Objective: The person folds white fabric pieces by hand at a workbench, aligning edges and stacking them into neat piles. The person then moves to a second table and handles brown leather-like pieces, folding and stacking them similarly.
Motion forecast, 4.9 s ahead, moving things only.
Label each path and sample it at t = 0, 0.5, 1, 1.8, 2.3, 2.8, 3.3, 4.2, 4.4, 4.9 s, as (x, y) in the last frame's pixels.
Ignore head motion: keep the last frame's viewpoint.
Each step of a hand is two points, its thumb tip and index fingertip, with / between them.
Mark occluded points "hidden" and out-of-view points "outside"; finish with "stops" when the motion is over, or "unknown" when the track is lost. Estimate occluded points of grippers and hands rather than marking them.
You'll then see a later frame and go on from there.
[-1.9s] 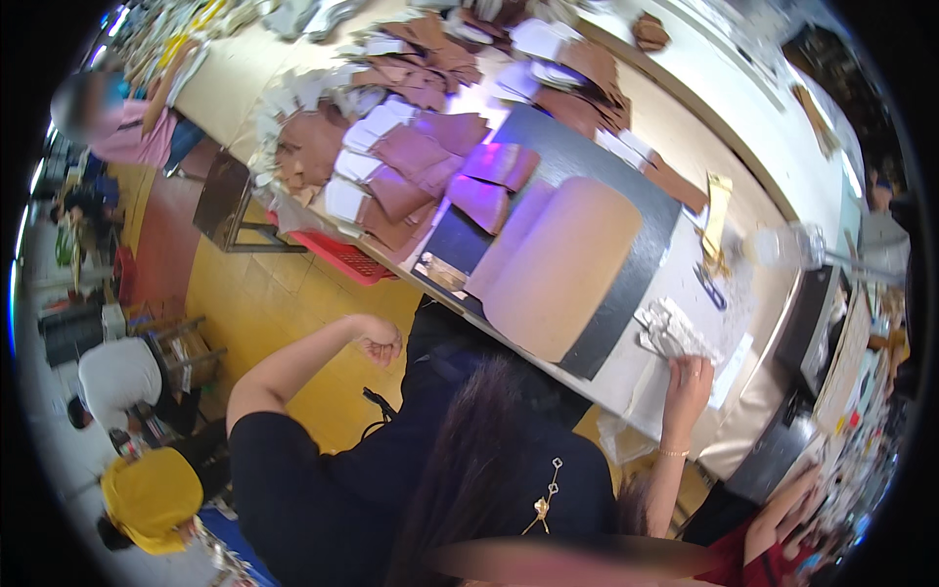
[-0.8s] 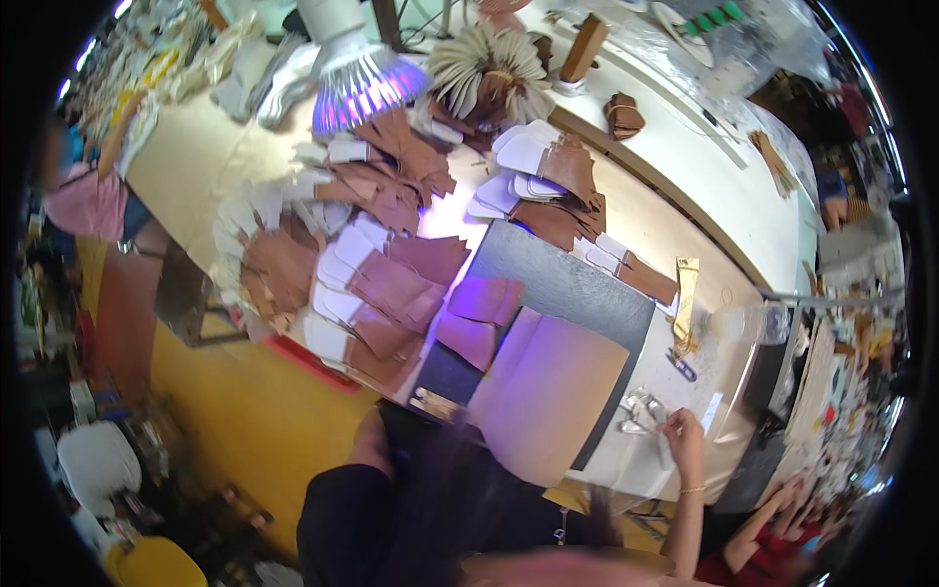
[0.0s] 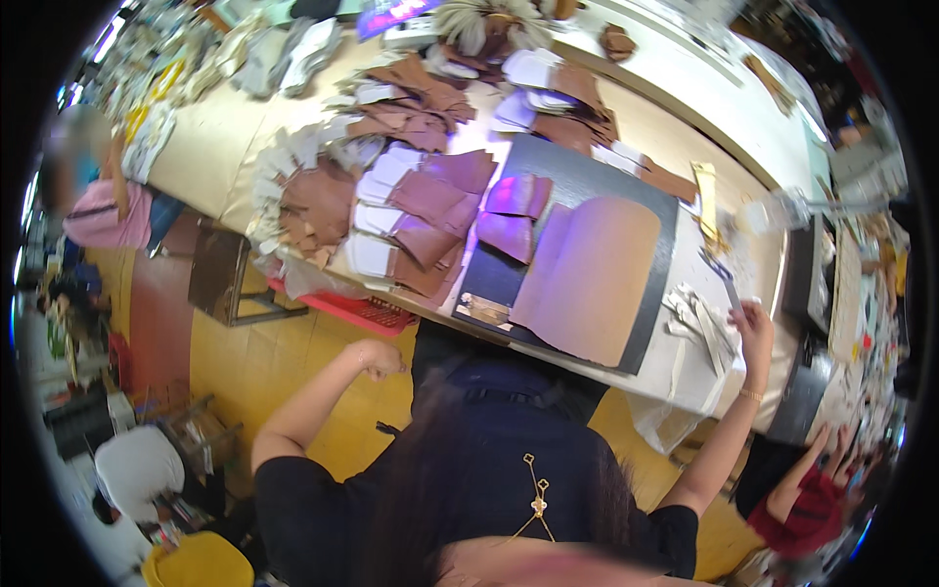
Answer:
white template strip: (732, 295) (631, 266) (615, 251) (614, 246) (617, 269) (642, 360) (602, 317) (582, 300) stops
brown leather strip with white end: hidden hidden hidden hidden (418, 142) (619, 311) (598, 298) (580, 309) (580, 311) (593, 302)
left hand: (409, 368)/(393, 373) (361, 99)/(365, 100) (352, 73)/(347, 79) (373, 28)/(380, 27) (418, 137)/(416, 129) (585, 276)/(582, 300) (561, 251)/(566, 288) (565, 285)/(569, 300) (566, 293)/(568, 302) (556, 296)/(561, 302)
right hand: (736, 312)/(737, 306) (645, 271)/(637, 264) (625, 258)/(616, 253) (625, 257)/(617, 250) (629, 274)/(621, 271) (663, 364)/(657, 364) (624, 317)/(630, 319) (600, 298)/(609, 307) (603, 304)/(610, 307) (615, 311)/(621, 311)

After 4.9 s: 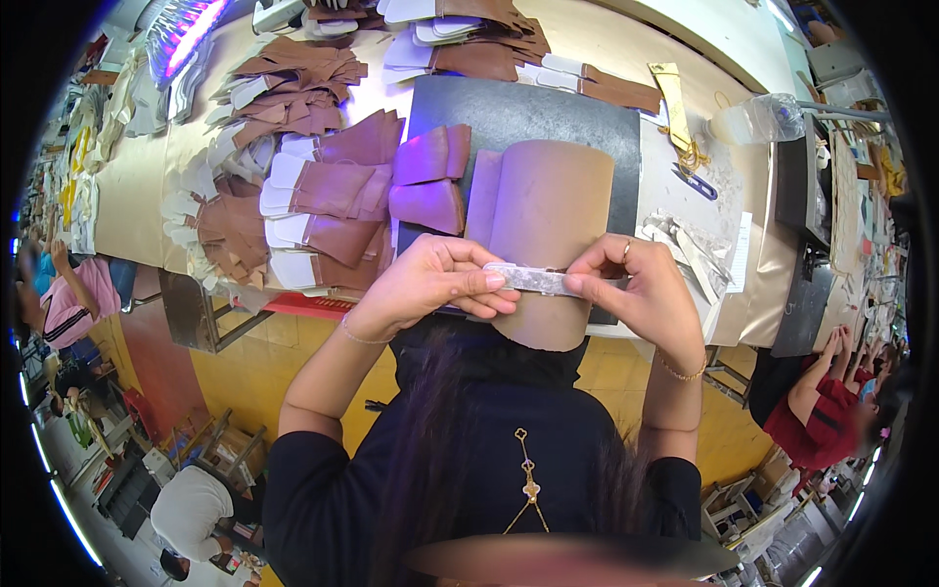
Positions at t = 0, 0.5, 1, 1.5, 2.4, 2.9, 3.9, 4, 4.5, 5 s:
white template strip: (534, 279) (537, 277) (554, 281) (535, 280) (511, 268) (545, 251) (623, 251) (654, 246) (646, 221) (642, 222)
brown leather strip with white end: (543, 271) (539, 290) (556, 269) (540, 268) hidden hidden hidden (644, 277) hidden hidden
left hand: (497, 273)/(507, 274) (498, 270)/(500, 274) (492, 268)/(492, 270) (471, 265)/(470, 269) (478, 264)/(478, 267) (506, 253)/(505, 255) (598, 236)/(594, 238) (626, 224)/(614, 222) (642, 214)/(629, 200) (637, 208)/(622, 194)
right hand: (571, 281)/(580, 277) (571, 278)/(579, 273) (593, 287)/(608, 267) (589, 273)/(588, 270) (568, 294)/(580, 251) (570, 326)/(600, 235) (523, 341)/(523, 320) (514, 335)/(517, 308) (501, 311)/(507, 282) (511, 307)/(505, 277)

